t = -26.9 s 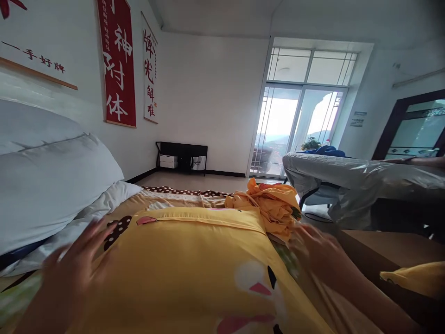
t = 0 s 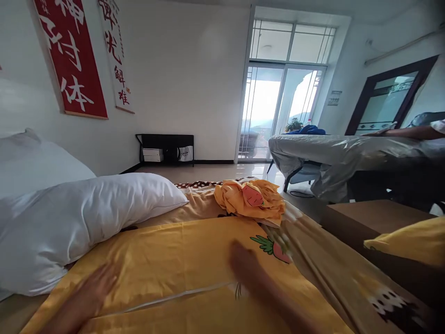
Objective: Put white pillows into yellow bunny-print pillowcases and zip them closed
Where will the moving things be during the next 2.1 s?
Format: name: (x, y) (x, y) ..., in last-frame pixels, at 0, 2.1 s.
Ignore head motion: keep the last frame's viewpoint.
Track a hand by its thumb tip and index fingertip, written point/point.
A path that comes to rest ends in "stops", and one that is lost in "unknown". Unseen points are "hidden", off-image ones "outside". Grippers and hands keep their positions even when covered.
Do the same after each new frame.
yellow bunny-print pillowcase: (191, 276) (202, 294)
left hand: (115, 283)/(124, 273) (189, 305)/(194, 275)
right hand: (232, 263)/(225, 254) outside/(169, 330)

